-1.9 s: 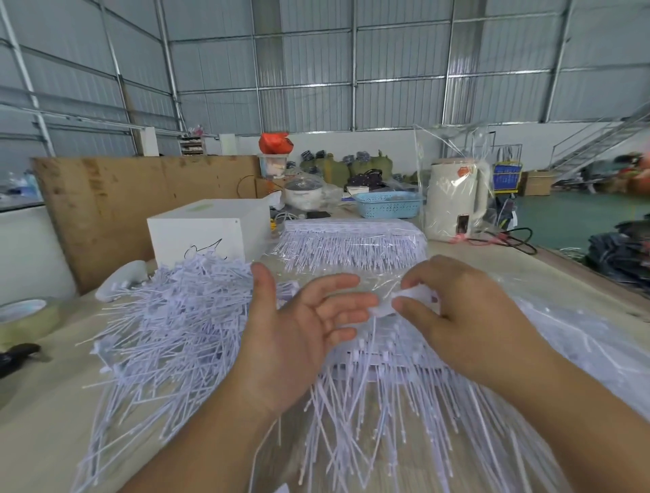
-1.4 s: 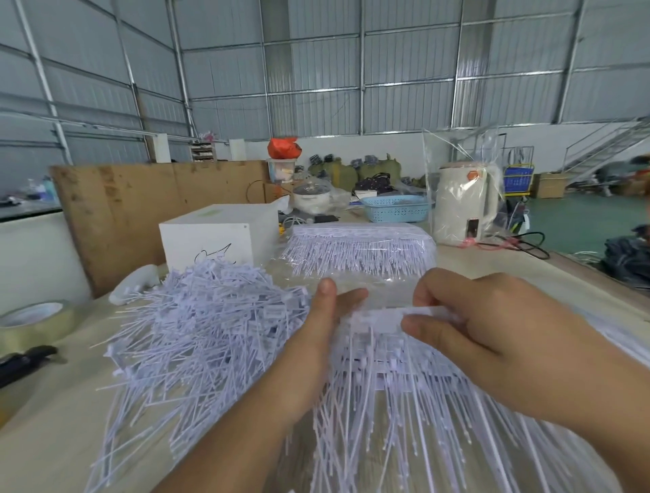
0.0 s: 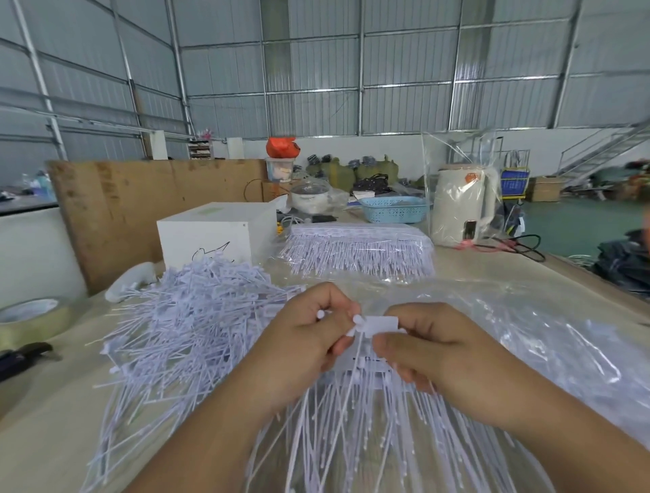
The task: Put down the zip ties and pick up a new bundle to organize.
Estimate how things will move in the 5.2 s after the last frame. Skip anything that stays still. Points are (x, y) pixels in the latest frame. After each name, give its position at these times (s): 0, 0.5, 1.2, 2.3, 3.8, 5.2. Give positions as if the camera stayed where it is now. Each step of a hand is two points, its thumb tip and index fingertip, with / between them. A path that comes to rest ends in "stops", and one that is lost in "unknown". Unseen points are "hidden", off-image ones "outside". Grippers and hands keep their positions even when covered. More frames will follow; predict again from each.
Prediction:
bundle of white zip ties: (368, 335) (351, 326) (351, 330) (360, 320) (350, 331) (341, 316)
left hand: (353, 310)/(359, 326) (315, 280)/(315, 300) (349, 314)/(358, 305) (355, 288)/(363, 301) (363, 315)/(372, 288) (336, 293)/(333, 276)
right hand: (376, 338)/(393, 367) (368, 306)/(389, 350) (372, 332)/(349, 300) (386, 293)/(408, 331) (361, 343)/(368, 333) (359, 299)/(370, 322)

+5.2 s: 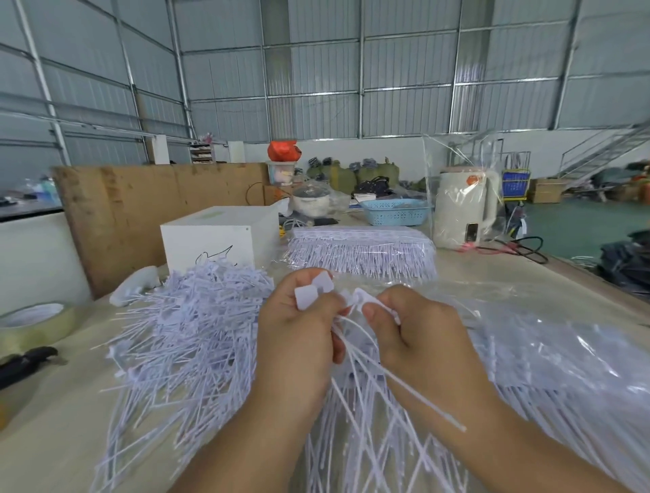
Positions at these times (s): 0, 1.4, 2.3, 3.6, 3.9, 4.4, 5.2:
bundle of white zip ties: (345, 320) (347, 310) (352, 316) (353, 318) (340, 312) (313, 316) (353, 301)
left hand: (340, 297)/(337, 280) (337, 280)/(328, 284) (361, 304)/(352, 299) (367, 310)/(354, 298) (335, 293)/(331, 284) (312, 283)/(306, 275) (371, 299)/(361, 278)
right hand: (363, 303)/(374, 325) (368, 297)/(388, 322) (369, 319)/(392, 337) (359, 316)/(377, 297) (372, 315)/(392, 336) (393, 310)/(396, 326) (369, 299)/(382, 318)

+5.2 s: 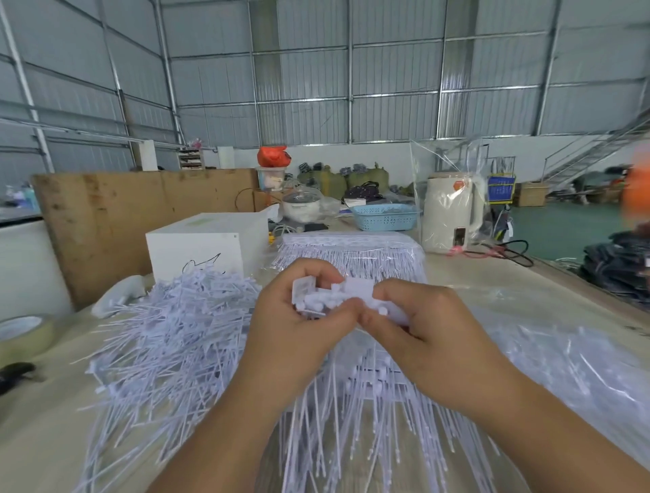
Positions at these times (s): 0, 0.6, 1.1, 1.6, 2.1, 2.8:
bundle of white zip ties: (340, 310) (322, 298) (257, 288) (231, 286) hidden hidden
single white zip tie with tag: hidden hidden (375, 282) (300, 208) hidden hidden
left hand: (358, 308)/(347, 287) (340, 299)/(327, 275) (272, 250)/(256, 250) (243, 269)/(229, 263) (269, 272)/(242, 258) (262, 294)/(262, 294)
right hand: (356, 308)/(369, 327) (374, 308)/(374, 321) (358, 279)/(359, 305) (281, 216)/(277, 226) (275, 300)/(286, 281) (277, 381)/(271, 366)

